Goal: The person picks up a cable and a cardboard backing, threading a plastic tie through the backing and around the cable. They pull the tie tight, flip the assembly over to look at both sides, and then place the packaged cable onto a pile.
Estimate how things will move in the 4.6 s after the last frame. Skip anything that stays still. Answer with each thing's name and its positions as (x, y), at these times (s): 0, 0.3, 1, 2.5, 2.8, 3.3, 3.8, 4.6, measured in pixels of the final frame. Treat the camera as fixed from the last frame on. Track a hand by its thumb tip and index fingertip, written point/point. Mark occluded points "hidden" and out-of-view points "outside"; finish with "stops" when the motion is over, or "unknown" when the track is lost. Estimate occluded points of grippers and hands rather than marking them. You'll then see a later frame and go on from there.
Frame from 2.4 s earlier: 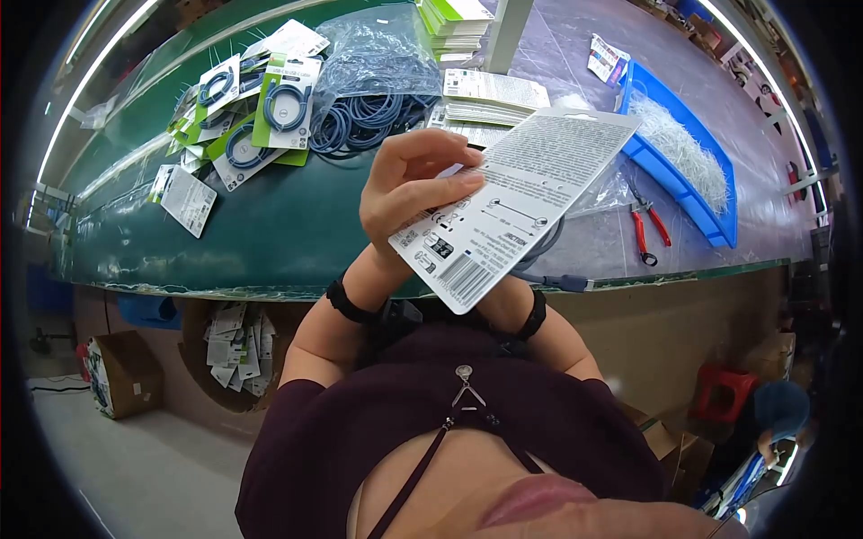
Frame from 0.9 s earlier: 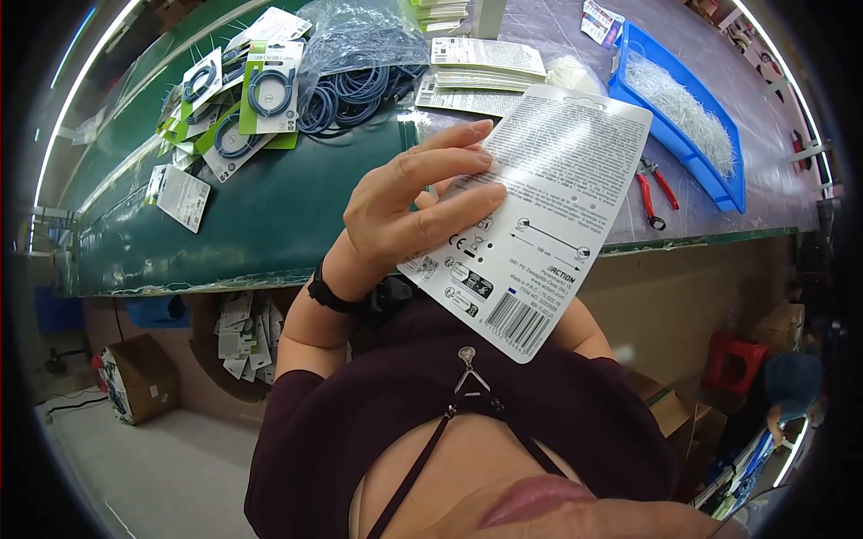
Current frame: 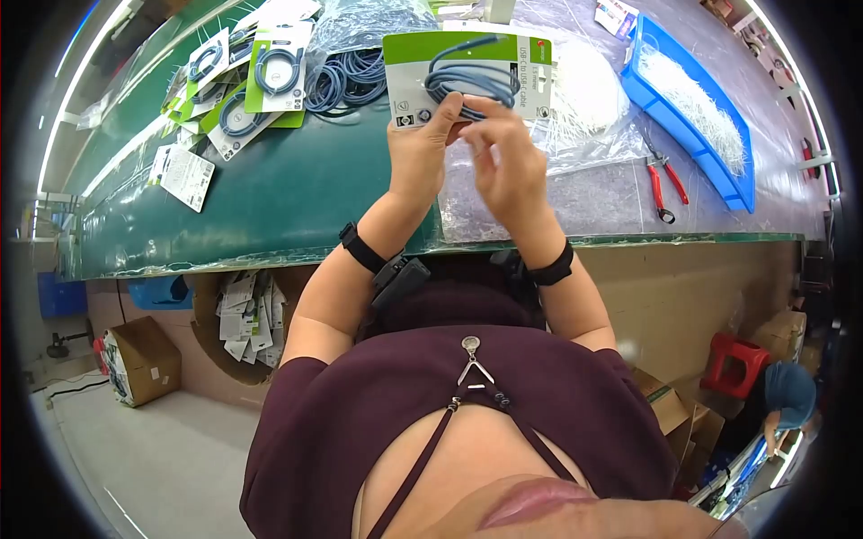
green and white cardboard backing card: (468, 78) (476, 89) (466, 90) (457, 94) (478, 112) (485, 117) (494, 125) (470, 119)
coiled blue USB cable: (471, 84) (471, 90) (469, 104) (460, 106) (472, 124) (466, 118) (481, 123) (467, 117)
white plastic tie: (491, 86) (499, 86) (487, 106) (464, 125) (473, 152) (469, 151) (481, 156) (480, 146)
left hand: (453, 105)/(451, 90) (469, 114)/(466, 98) (455, 118)/(449, 101) (449, 121)/(444, 109) (448, 136)/(455, 122) (449, 145)/(463, 135) (441, 140)/(468, 135) (441, 138)/(455, 129)
right hand: (472, 130)/(479, 122) (496, 107)/(500, 97) (485, 122)/(489, 115) (491, 128)/(491, 120) (505, 141)/(504, 126) (498, 148)/(498, 125) (510, 154)/(505, 126) (501, 158)/(513, 139)

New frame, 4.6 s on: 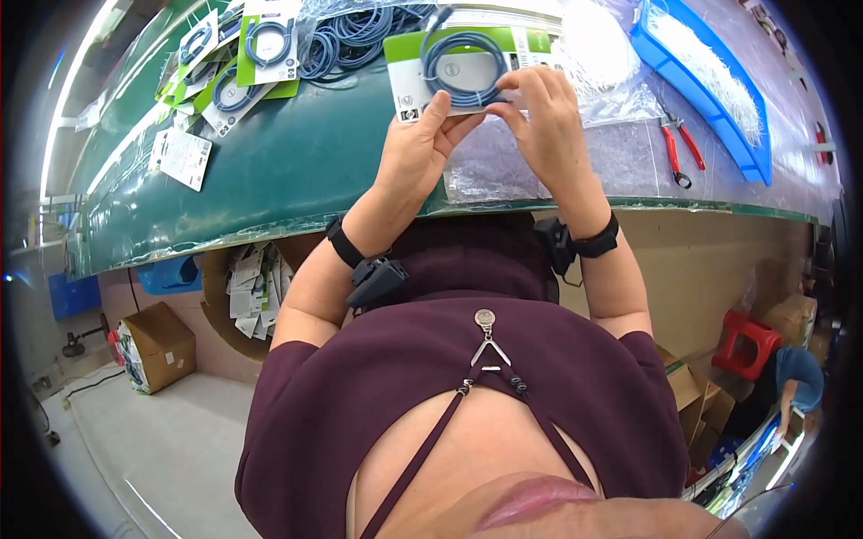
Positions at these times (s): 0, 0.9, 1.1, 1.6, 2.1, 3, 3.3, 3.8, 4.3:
green and white cardboard backing card: (468, 71) (465, 85) (463, 83) (465, 83) (453, 82) (481, 96) (433, 52) (464, 110) (471, 117)
coiled blue USB cable: (464, 69) (463, 85) (463, 83) (472, 80) (449, 78) (470, 97) (434, 53) (465, 112) (473, 113)
white plastic tie: (480, 98) (475, 113) (475, 113) (463, 112) (451, 112) (467, 135) (442, 86) (494, 131) (475, 143)
left hand: (437, 91)/(452, 83) (438, 103)/(449, 95) (441, 108)/(451, 95) (447, 115)/(448, 97) (420, 110)/(419, 89) (418, 123)/(445, 107) (390, 88)/(409, 68) (412, 87)/(434, 95) (438, 121)/(451, 122)
right hand: (503, 110)/(515, 89) (492, 124)/(482, 105) (485, 122)/(479, 102) (471, 122)/(467, 103) (551, 103)/(560, 78) (484, 110)/(478, 89) (470, 112)/(468, 91) (522, 94)/(504, 104) (490, 98)/(507, 74)

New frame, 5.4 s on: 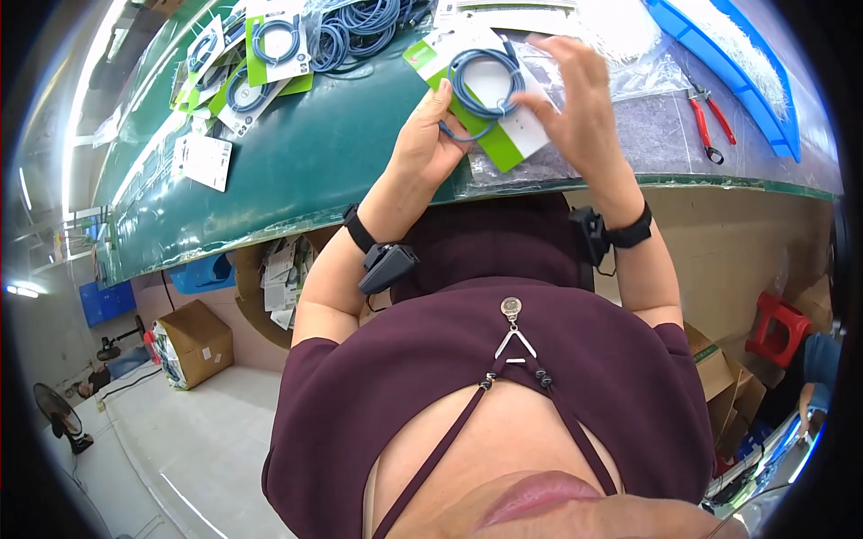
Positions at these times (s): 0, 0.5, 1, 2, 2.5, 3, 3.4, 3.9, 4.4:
coiled blue USB cable: (485, 84) (490, 88) (501, 97) (501, 94) (494, 101) (488, 105) (497, 100) (499, 95) (516, 87)
left hand: (444, 78)/(461, 66) (452, 90)/(469, 66) (477, 112)/(474, 85) (468, 109)/(473, 91) (450, 111)/(440, 92) (486, 155)/(468, 145) (471, 142)/(465, 118) (475, 122)/(489, 101) (472, 111)/(490, 111)
right hand: (504, 93)/(524, 42) (498, 125)/(492, 107) (517, 134)/(513, 108) (520, 121)/(519, 104) (508, 133)/(510, 117) (500, 144)/(504, 125) (508, 134)/(515, 122) (495, 127)/(493, 107) (525, 117)/(520, 99)

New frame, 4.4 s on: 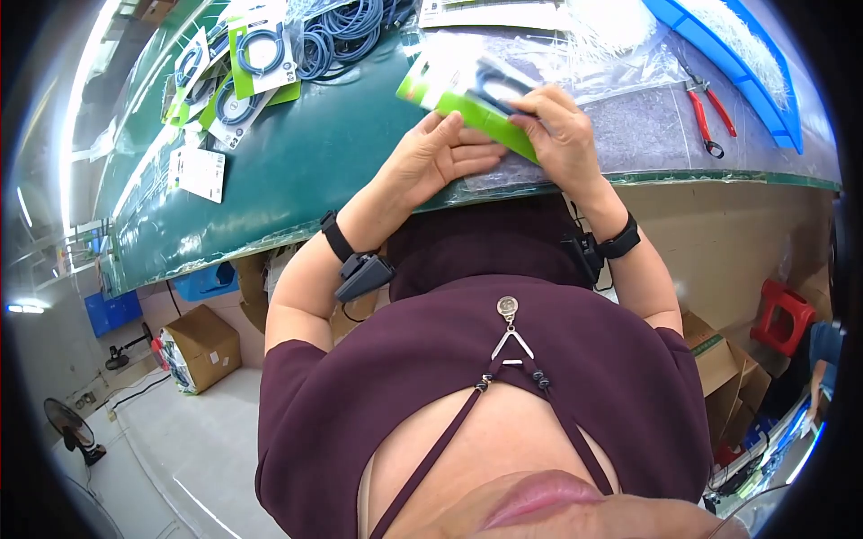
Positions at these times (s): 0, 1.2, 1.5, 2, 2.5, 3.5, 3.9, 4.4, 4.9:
green and white cardboard backing card: (479, 94) (469, 119) (464, 100) (465, 105) (465, 104) (382, 53) (409, 52) (460, 31) (438, 24)
coiled blue USB cable: (503, 89) (502, 121) (496, 103) (490, 101) (486, 102) (380, 50) (412, 50) (450, 22) (444, 24)
white plastic tie: hidden hidden (498, 74) (482, 73) (482, 73) (360, 25) (392, 25) hidden hidden
white plastic tie: hidden hidden hidden hidden hidden hidden (523, 38) (518, 82) (489, 66)
left hand: (457, 118)/(477, 115) (472, 136)/(477, 118) (459, 120)/(472, 111) (457, 121)/(470, 112) (457, 123)/(470, 111) (356, 73)/(359, 54) (383, 76)/(386, 68) (415, 42)/(439, 47) (426, 52)/(439, 53)
right hand: (514, 119)/(507, 102) (488, 169)/(475, 128) (489, 146)/(483, 119) (497, 130)/(485, 120) (497, 139)/(479, 129) (561, 21)/(562, 20) (536, 42)/(539, 38) (549, 94)/(546, 84) (536, 85)/(537, 78)

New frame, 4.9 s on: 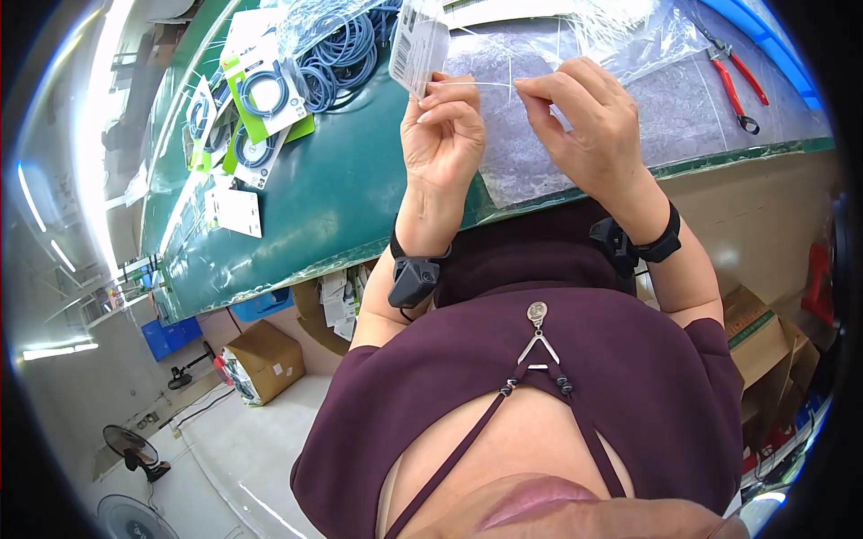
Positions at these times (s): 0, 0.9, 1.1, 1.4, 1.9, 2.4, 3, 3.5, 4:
green and white cardboard backing card: (419, 43) (435, 50) (442, 48) (399, 53) (386, 62) (390, 60) (489, 51) (452, 53) (451, 54)
coiled blue USB cable: (425, 42) (414, 49) (426, 54) hidden hidden hidden (485, 53) (472, 42) (482, 40)
white plastic tie: hidden hidden hidden hidden hidden hidden (465, 24) (442, 12) (454, 11)
white plastic tie: (479, 84) (485, 81) (483, 83) (477, 86) (458, 99) (459, 98) (475, 124) (483, 132) (484, 103)
left hand: (415, 75)/(428, 74) (422, 85)/(437, 83) (430, 87)/(443, 84) (415, 90)/(426, 83) (412, 90)/(417, 87) (413, 89)/(417, 86) (452, 85)/(481, 74) (445, 92)/(449, 74) (458, 97)/(451, 72)
right hand: (533, 92)/(531, 87) (530, 82)/(527, 78) (528, 87)/(527, 82) (529, 93)/(529, 90) (514, 102)/(514, 97) (512, 103)/(512, 98) (532, 97)/(529, 80) (502, 112)/(487, 108) (510, 107)/(496, 107)

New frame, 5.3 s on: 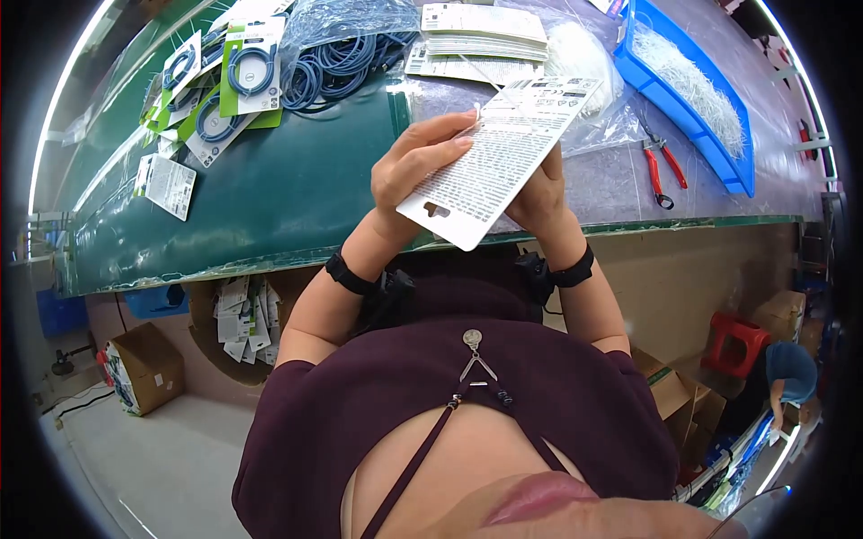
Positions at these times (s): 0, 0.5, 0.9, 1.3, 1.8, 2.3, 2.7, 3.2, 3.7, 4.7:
green and white cardboard backing card: (499, 159) (502, 160) (502, 167) (496, 156) (448, 93) (447, 100) (439, 95) (442, 89) (443, 91) (447, 102)
white plastic tie: hidden hidden hidden hidden (472, 60) (484, 71) (471, 66) (448, 59) (456, 62) (472, 74)
white plastic tie: (477, 110) hidden hidden hidden (483, 112) (479, 125) (480, 125) (460, 151) (459, 154) (479, 133)
left hand: (475, 170)/(469, 140) (477, 172)/(477, 142) (474, 179)/(481, 148) (467, 166)/(473, 139) (437, 123)/(432, 97) (438, 133)/(427, 106) (436, 128)/(427, 100) (419, 128)/(423, 100) (421, 126)/(427, 101) (430, 132)/(429, 101)
right hand: (504, 159)/(494, 153) (502, 173)/(487, 163) (507, 181)/(483, 167) (502, 180)/(491, 159) (501, 132)/(504, 119) (500, 146)/(495, 133) (500, 145)/(496, 135) (491, 162)/(492, 153) (490, 168)/(492, 161) (506, 153)/(504, 147)

